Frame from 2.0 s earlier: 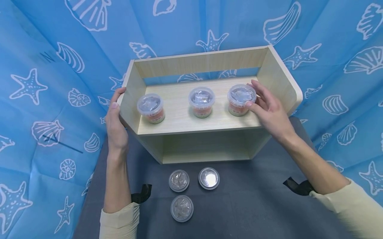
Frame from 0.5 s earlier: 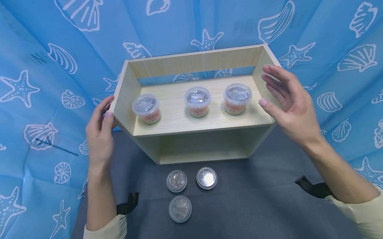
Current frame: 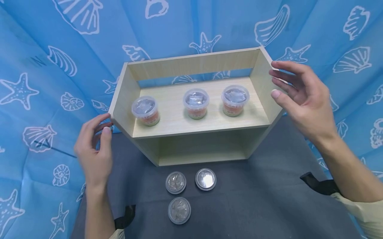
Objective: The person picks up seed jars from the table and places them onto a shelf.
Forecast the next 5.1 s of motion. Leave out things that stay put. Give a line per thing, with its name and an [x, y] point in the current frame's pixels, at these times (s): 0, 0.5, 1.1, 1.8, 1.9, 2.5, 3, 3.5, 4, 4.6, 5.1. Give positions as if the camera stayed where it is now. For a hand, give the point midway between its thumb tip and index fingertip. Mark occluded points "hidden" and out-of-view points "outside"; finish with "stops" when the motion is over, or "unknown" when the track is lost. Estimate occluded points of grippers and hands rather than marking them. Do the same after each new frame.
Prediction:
clear lidded jar of dark seeds: [179, 210] [179, 210] [179, 210] [179, 210] [179, 210] [179, 210] [179, 210] [179, 210] [179, 210] [181, 212] [186, 214]
left hand: [112, 119] [120, 140] [153, 166] [167, 181] [169, 184] [181, 200] [187, 206] [187, 208] [187, 211] [188, 212] [194, 213]
right hand: [279, 80] [285, 77] [284, 78] [285, 79] [284, 79] [285, 81] [287, 81] stops

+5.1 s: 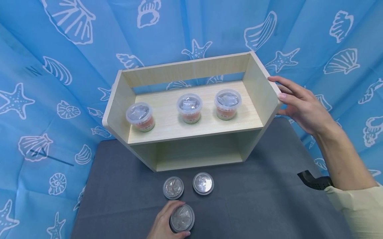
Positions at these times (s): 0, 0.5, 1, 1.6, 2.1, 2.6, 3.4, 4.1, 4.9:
clear lidded jar of dark seeds: [182, 218] [182, 209] [180, 191] [172, 171] [171, 162] [171, 159] stops
left hand: [191, 217] [191, 209] [189, 191] [180, 170] [177, 160] [177, 157] [175, 157] [173, 158] [167, 169]

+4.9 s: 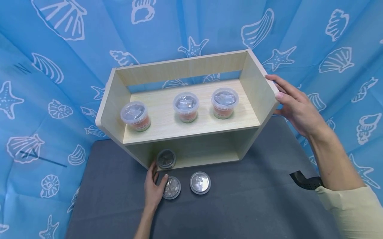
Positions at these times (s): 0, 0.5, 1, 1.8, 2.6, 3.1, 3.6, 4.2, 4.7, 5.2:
clear lidded jar of dark seeds: [171, 188] [171, 188] [170, 187] [172, 186] [176, 175] [180, 165] [186, 157] [190, 155] stops
left hand: [164, 169] [167, 178] [175, 185] [178, 185] [181, 173] [185, 163] [191, 155] [194, 153] stops

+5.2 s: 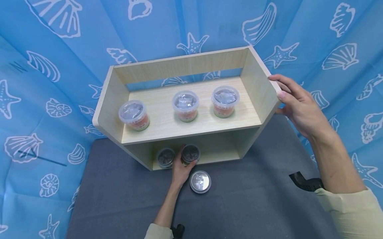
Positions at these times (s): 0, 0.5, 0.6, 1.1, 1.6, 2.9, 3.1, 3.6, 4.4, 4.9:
clear lidded jar of dark seeds: [200, 182] [200, 182] [200, 182] [200, 182] [200, 182] [200, 182] [200, 182] [204, 181] [215, 172] [220, 164]
left hand: [194, 153] [192, 152] [192, 153] [192, 157] [189, 166] [202, 183] [203, 182] [208, 180] [219, 171] [224, 162]

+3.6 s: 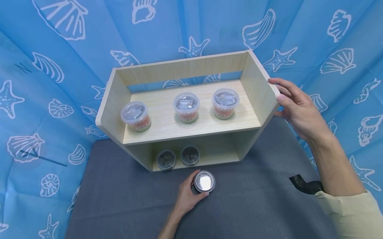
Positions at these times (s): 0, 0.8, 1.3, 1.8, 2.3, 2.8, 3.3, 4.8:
clear lidded jar of dark seeds: [204, 182] [215, 173] [220, 165] [221, 157] [220, 152] stops
left hand: [208, 181] [219, 172] [224, 164] [225, 156] [224, 151] [225, 151] [225, 151] [221, 152]
right hand: [276, 88] [275, 88] [275, 89] [275, 88] [275, 88] [274, 89] [275, 88] [271, 107]

